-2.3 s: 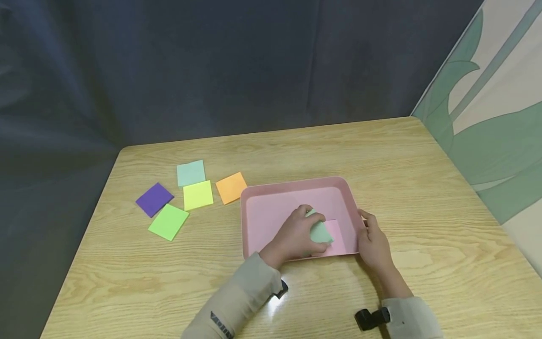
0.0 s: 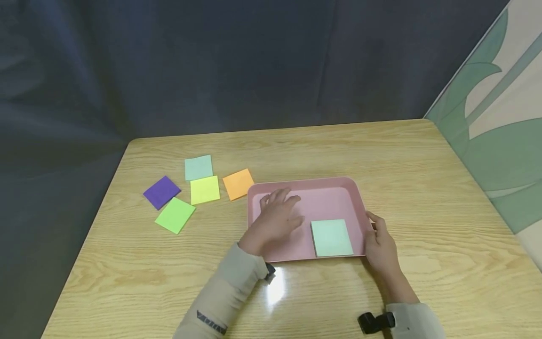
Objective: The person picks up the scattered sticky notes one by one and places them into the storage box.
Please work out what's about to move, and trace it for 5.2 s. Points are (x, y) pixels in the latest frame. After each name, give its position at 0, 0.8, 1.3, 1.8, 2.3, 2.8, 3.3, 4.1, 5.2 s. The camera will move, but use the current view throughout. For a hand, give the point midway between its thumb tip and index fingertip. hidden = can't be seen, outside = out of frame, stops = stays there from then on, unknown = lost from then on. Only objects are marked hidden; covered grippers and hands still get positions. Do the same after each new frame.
bright green sticky note pad: (175, 216) (175, 216) (179, 213) (180, 212) (183, 218) (188, 219) (197, 217) (216, 209) (262, 208)
left hand: (308, 207) (211, 201) (198, 211) (195, 206) (197, 208) (199, 212) (205, 208) (221, 203) (270, 204)

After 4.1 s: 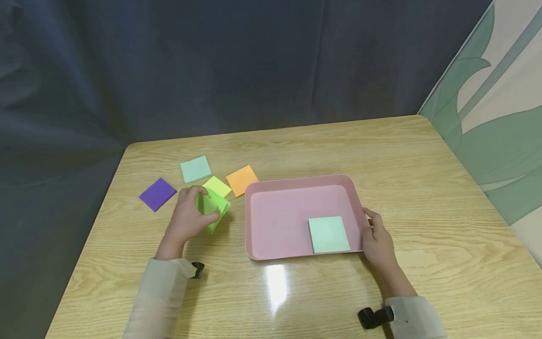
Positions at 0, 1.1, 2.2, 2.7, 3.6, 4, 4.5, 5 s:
bright green sticky note pad: (213, 209) (258, 207) (315, 226) (332, 230) (339, 233) (336, 232) (335, 234) (331, 234)
left hand: (219, 204) (267, 203) (326, 225) (345, 232) (355, 236) (354, 238) (347, 237) (312, 223)

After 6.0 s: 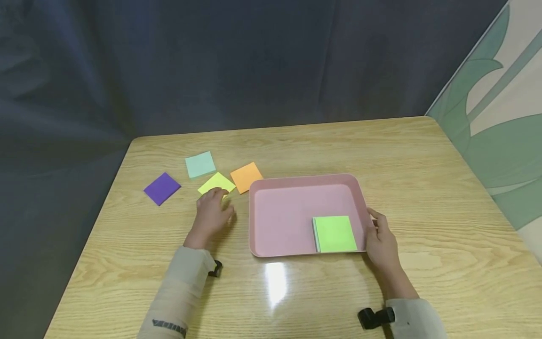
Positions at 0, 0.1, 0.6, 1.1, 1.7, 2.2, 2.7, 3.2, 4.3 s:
yellow sticky note pad: (217, 186) (217, 186) (217, 186) (219, 186) (221, 197) (222, 203) (223, 208) (227, 202) (278, 214)
left hand: (237, 198) (233, 199) (229, 196) (230, 187) (232, 192) (234, 198) (236, 203) (238, 199) (291, 217)

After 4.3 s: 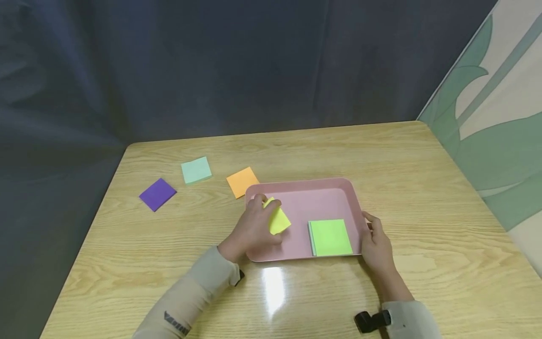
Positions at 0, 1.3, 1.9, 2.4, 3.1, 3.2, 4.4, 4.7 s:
yellow sticky note pad: (274, 218) (281, 237) stops
left hand: (286, 220) (295, 242) (294, 244) (284, 225) (248, 192) (249, 193) (251, 188) (246, 190)

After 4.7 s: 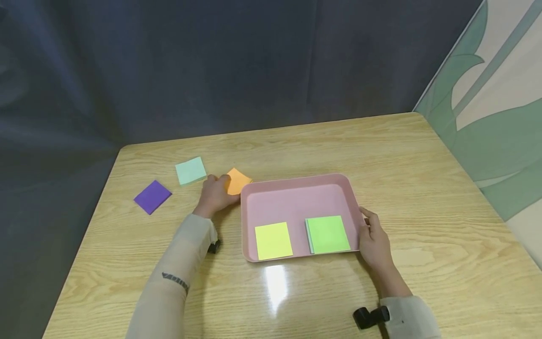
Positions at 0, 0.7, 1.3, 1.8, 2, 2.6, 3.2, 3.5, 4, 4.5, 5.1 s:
orange sticky note pad: (236, 183) (231, 182) (244, 186) (262, 200) (270, 208) (277, 224) (276, 234) (275, 234) (275, 237) stops
left hand: (242, 189) (235, 187) (246, 193) (265, 209) (272, 216) (277, 231) (278, 239) stops

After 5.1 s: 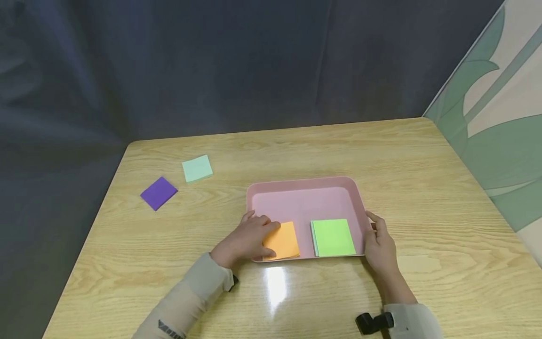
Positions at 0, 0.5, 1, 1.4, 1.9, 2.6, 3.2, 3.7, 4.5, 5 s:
mint green sticky note pad: (197, 169) (197, 169) (197, 169) (197, 169) (197, 169) (200, 170) (202, 181) (213, 196) (256, 206) (276, 219)
left hand: (284, 242) (277, 223) (246, 200) (230, 189) (220, 179) (217, 174) (218, 179) (224, 187) (269, 199) (285, 216)

